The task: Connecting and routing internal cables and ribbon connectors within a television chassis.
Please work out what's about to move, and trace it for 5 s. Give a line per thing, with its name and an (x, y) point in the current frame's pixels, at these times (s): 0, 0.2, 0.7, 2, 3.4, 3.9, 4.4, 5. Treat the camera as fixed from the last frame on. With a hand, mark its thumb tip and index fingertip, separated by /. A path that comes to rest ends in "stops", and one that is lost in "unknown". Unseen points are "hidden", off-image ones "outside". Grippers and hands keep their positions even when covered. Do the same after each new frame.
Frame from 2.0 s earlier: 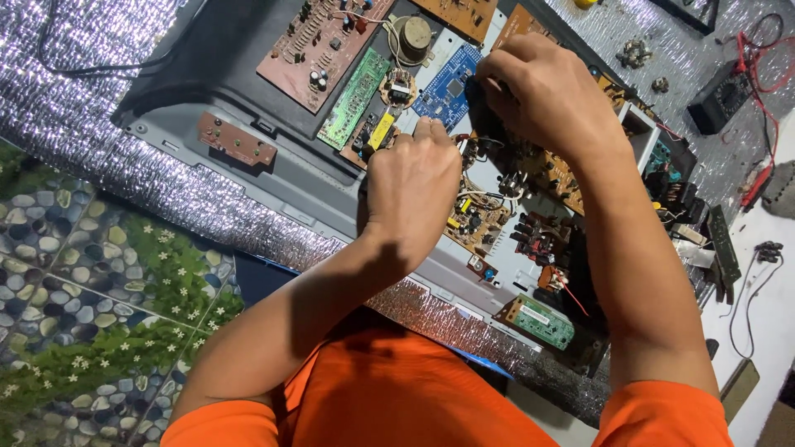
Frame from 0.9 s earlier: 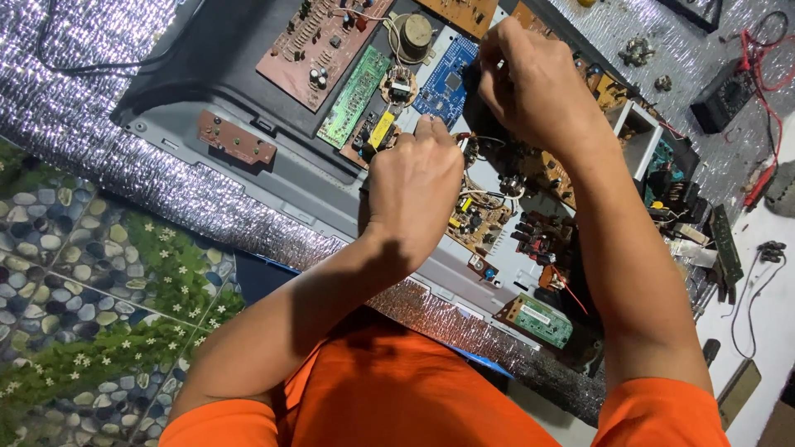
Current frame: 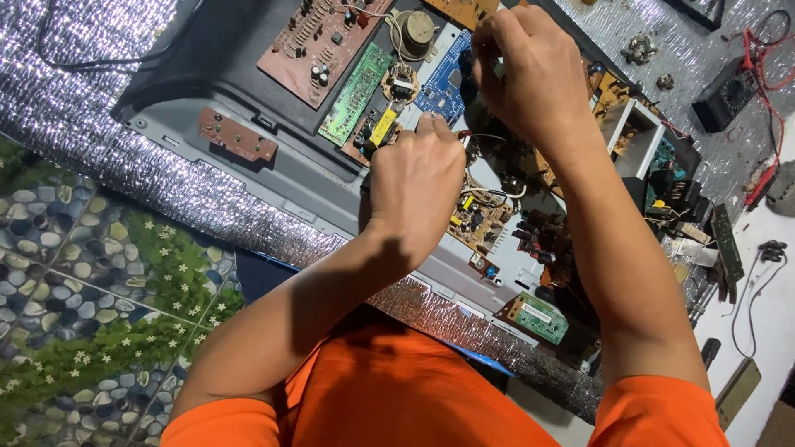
left hand: (436, 146)/(431, 124) (436, 146)/(432, 124) (435, 145)/(426, 126) (452, 164)/(459, 117) (253, 284)/(230, 278) (256, 276)/(230, 267) (256, 276)/(234, 277) (255, 275)/(234, 281)
right hand: (483, 49)/(485, 39) (485, 49)/(486, 40) (484, 60)/(483, 51) (485, 76)/(471, 44) (497, 81)/(494, 20) (507, 104)/(474, 82) (467, 71)/(463, 46) (420, 75)/(423, 78)

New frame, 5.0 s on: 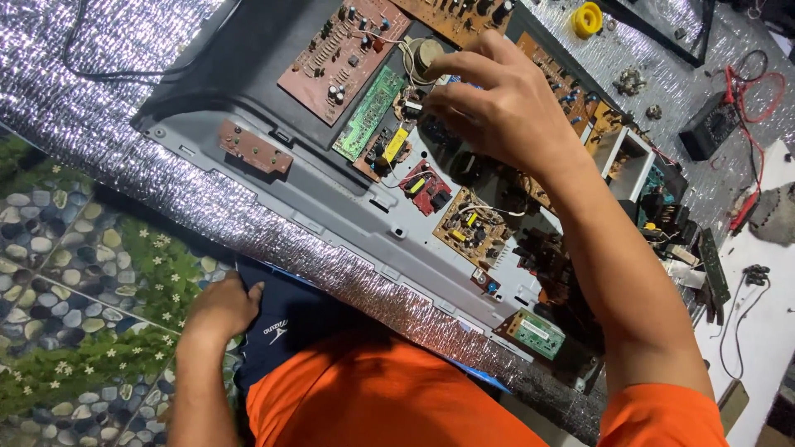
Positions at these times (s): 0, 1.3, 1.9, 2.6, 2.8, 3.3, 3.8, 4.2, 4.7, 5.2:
left hand: (255, 288)/(233, 293) (254, 289)/(233, 294) (255, 290)/(234, 294) (213, 235)/(210, 235) (300, 145)/(287, 106) (454, 62)/(449, 42) (443, 79)/(443, 67) (432, 78)/(440, 75) (457, 90)/(457, 74) (455, 75)/(460, 62)
right hand: (429, 100)/(432, 102) (435, 115)/(433, 104) (435, 88)/(434, 87) (493, 35)/(497, 39) (493, 36)/(496, 39) (502, 45)/(499, 51) (500, 49)/(497, 54) (506, 49)/(505, 55) (508, 49)/(504, 55) (491, 58)/(496, 24)

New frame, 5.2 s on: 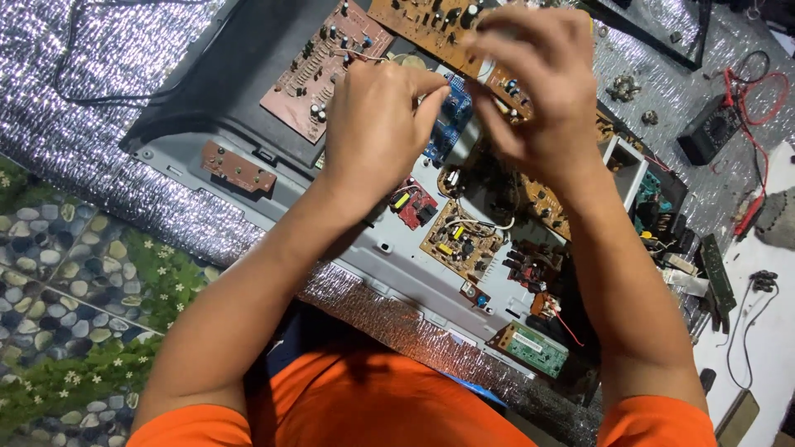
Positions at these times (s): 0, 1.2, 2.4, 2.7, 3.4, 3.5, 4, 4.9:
left hand: (436, 95)/(440, 82) (126, 137)/(61, 110) (174, 168)/(96, 143) (175, 169)/(99, 142) stops
right hand: (470, 77)/(471, 46) (508, 45)/(509, 42) (517, 57)/(511, 54) (513, 56)/(505, 53) (509, 44)/(506, 44) (510, 44)/(507, 44) (504, 38)/(506, 39) (497, 38)/(501, 44)

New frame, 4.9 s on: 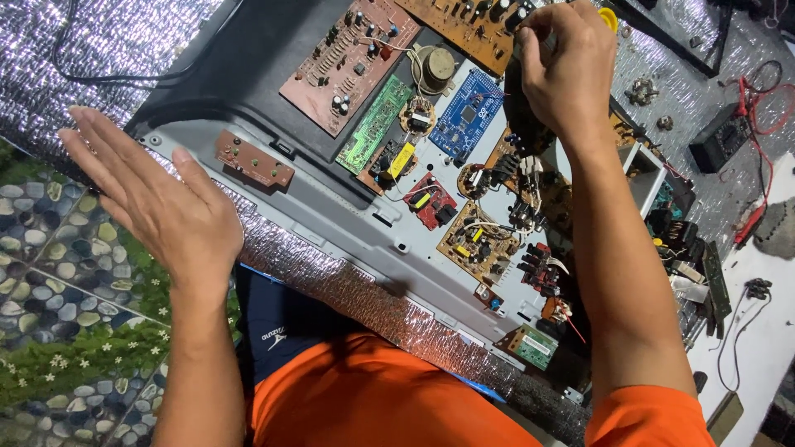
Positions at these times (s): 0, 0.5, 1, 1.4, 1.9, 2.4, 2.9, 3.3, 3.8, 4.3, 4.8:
right hand: (529, 29)/(533, 36) (530, 36)/(538, 43) (523, 49)/(527, 56) (529, 48)/(527, 54) (523, 45)/(528, 54) (521, 49)/(525, 58) (519, 51)/(519, 55) (531, 38)/(531, 47) (535, 37)/(543, 47) stops

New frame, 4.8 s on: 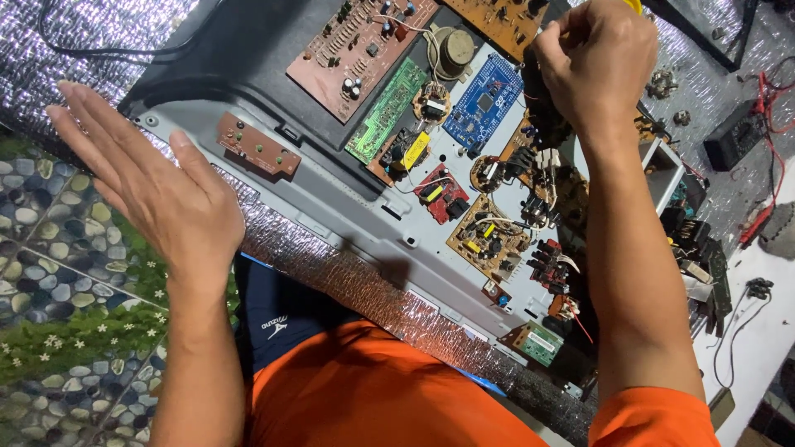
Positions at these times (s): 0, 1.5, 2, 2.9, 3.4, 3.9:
right hand: (561, 23)/(564, 36) (551, 16)/(559, 26) (538, 26)/(552, 20) (536, 19)/(551, 13) (548, 17)/outside (548, 29)/(569, 2)

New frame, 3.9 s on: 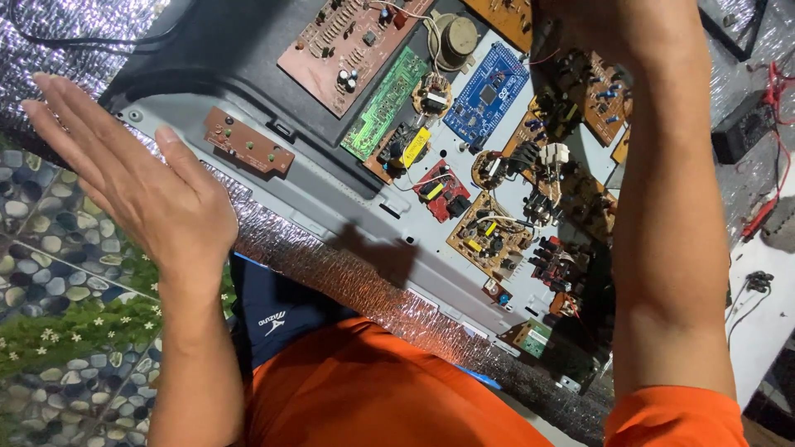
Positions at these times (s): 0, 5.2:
right hand: (557, 15)/outside (791, 407)/outside

